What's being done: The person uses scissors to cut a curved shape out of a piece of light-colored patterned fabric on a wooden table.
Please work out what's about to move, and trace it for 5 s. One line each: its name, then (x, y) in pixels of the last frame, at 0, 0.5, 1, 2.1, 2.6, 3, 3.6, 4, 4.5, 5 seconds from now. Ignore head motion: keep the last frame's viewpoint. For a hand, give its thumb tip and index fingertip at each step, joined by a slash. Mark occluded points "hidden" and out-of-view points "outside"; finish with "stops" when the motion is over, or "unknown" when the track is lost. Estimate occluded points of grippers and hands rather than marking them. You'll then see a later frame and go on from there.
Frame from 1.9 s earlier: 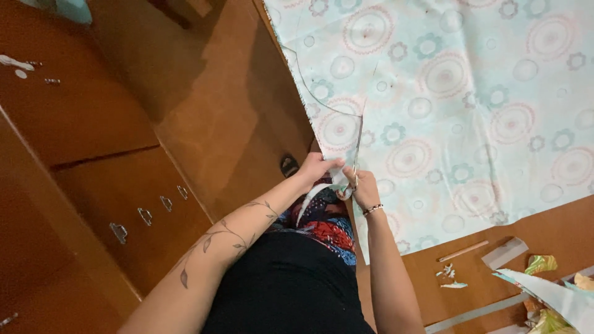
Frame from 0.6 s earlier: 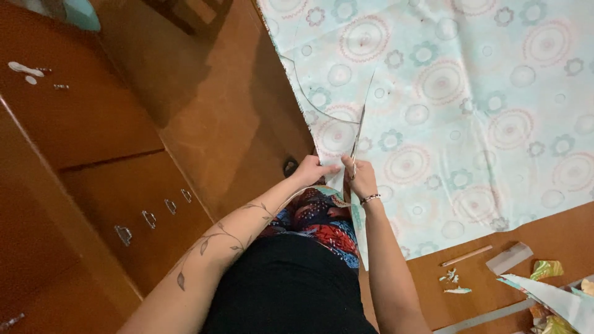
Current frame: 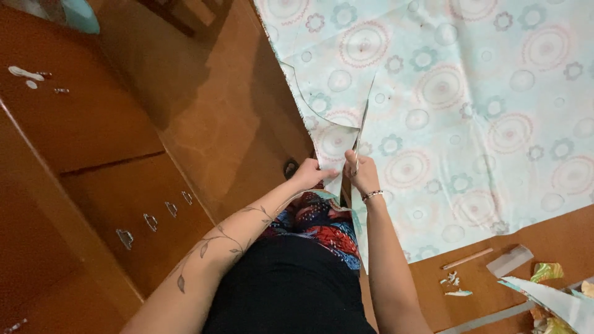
metal scissors: (358, 144) (360, 135) (359, 135) (360, 127) (359, 125) (362, 116) (362, 111) (363, 107) (365, 98) (368, 91)
left hand: (337, 172)/(333, 172) (338, 171)/(333, 173) (341, 171)/(330, 174) (354, 25)/outside (355, 28)/outside (356, 27)/outside (356, 26)/outside (356, 25)/outside (355, 24)/outside (359, 19)/outside
right hand: (344, 150)/(344, 174) (348, 139)/(347, 167) (343, 141)/(345, 166) (346, 134)/(347, 155) (342, 129)/(349, 155) (346, 122)/(345, 144) (348, 114)/(351, 135) (346, 111)/(353, 136) (347, 104)/(353, 129) (354, 93)/(358, 119)

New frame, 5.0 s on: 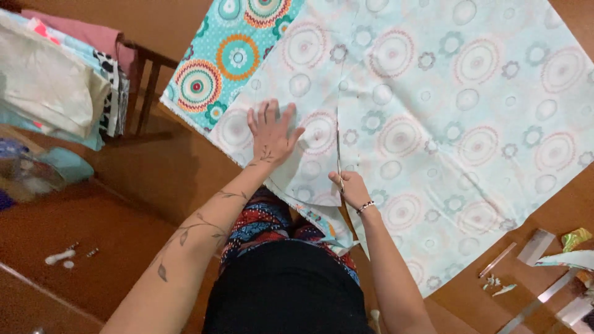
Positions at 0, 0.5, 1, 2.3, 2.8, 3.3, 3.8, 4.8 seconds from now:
metal scissors: (339, 161) (337, 163) (336, 157) (337, 143) (337, 139) (336, 134) (336, 128) (337, 116)
left hand: (303, 127)/(292, 105) (348, 92)/(363, 71) (348, 91)/(365, 70) (329, 75)/(334, 45) stops
right hand: (327, 170)/(341, 188) (325, 177)/(340, 193) (323, 168)/(338, 186) (324, 155)/(337, 173) (325, 151)/(335, 170) (323, 145)/(332, 166) (323, 135)/(332, 158) (321, 122)/(329, 148)

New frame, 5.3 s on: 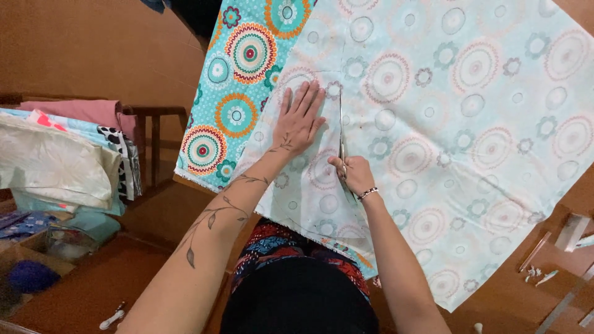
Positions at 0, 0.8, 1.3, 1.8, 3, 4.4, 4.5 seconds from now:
metal scissors: (343, 147) (341, 138) (340, 129) (340, 120) (340, 112) (340, 98) (341, 98)
right hand: (326, 157)/(340, 179) (327, 147)/(336, 169) (324, 136)/(334, 160) (324, 128)/(332, 152) (322, 122)/(332, 148) (323, 107)/(332, 132) (327, 108)/(334, 134)

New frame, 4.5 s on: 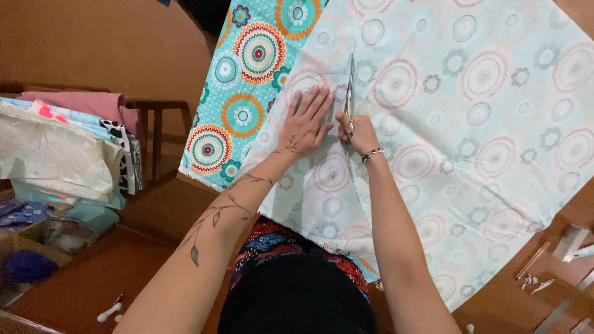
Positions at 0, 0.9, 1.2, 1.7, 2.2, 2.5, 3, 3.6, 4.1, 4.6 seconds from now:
metal scissors: (349, 101) (426, 170) (430, 174) (428, 173) (429, 169) (430, 160) (360, 231) (312, 228) (331, 253) (314, 239)
left hand: (335, 124)/(334, 94) (334, 186)/(322, 163) (335, 190)/(324, 168) (335, 195)/(325, 174) (335, 198)/(325, 175) (331, 192)/(323, 169) (296, 235)/(292, 232) (288, 231)/(292, 222) (280, 220)/(277, 213) (277, 226)/(275, 217)
right hand: (334, 110)/(341, 136) (411, 181)/(437, 184) (411, 184)/(438, 183) (411, 184)/(439, 182) (414, 182)/(441, 178) (415, 175)/(443, 173) (351, 247)/(366, 238) (318, 234)/(327, 226) (325, 279)/(335, 263) (310, 258)/(327, 257)

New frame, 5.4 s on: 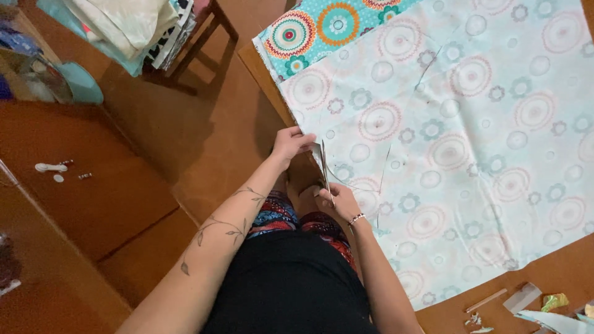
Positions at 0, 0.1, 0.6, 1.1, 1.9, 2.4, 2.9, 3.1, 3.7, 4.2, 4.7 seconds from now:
metal scissors: (326, 173) (324, 170) (325, 165) (323, 165) (321, 154) (319, 157) (320, 152) (320, 147) (316, 150) (319, 140) (317, 139)
left hand: (316, 137)/(309, 131) (316, 137)/(311, 132) (315, 137)/(311, 136) (317, 136)/(309, 138) (314, 136)/(311, 136) (319, 134)/(313, 133) (314, 123)/(308, 128) (315, 122)/(307, 127) (313, 123)/(305, 127) (316, 120)/(309, 125) (317, 120)/(309, 125)
right hand: (314, 189)/(322, 196) (313, 185)/(321, 193) (314, 179)/(325, 189) (306, 177)/(320, 190) (307, 166)/(315, 182) (306, 166)/(318, 182) (304, 161)/(312, 178) (309, 153)/(314, 174) (302, 156)/(308, 177) (307, 145)/(308, 165) (301, 143)/(308, 167)

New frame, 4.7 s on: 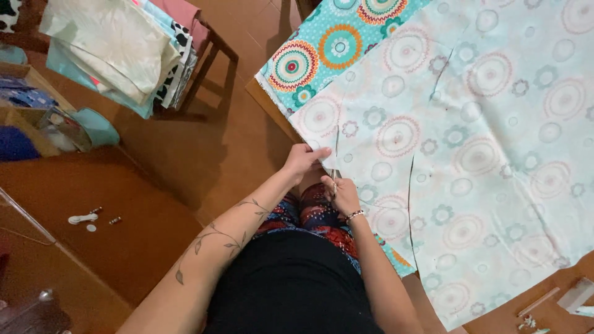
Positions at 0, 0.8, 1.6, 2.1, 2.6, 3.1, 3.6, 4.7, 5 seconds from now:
metal scissors: (335, 167) (337, 160) (337, 146) (335, 144) (337, 133) (336, 132) (336, 129) (339, 115) (335, 116)
light turquoise patterned fabric: (476, 157) (478, 157) (478, 155) (477, 154) (476, 156) (483, 146) (490, 142) (494, 138) (492, 136)
left hand: (333, 151)/(324, 154) (327, 133)/(319, 134) (327, 135)/(319, 136) (323, 137)/(317, 138) (326, 135)/(315, 134) (320, 134)/(308, 122) (312, 149)/(302, 154) (339, 83)/(333, 82) (338, 81)/(334, 80)
right hand: (319, 173)/(329, 196) (324, 161)/(329, 188) (324, 150)/(328, 175) (317, 151)/(325, 172) (326, 139)/(329, 169) (324, 138)/(326, 158) (322, 130)/(324, 156) (323, 117)/(323, 143) (320, 118)/(321, 142)

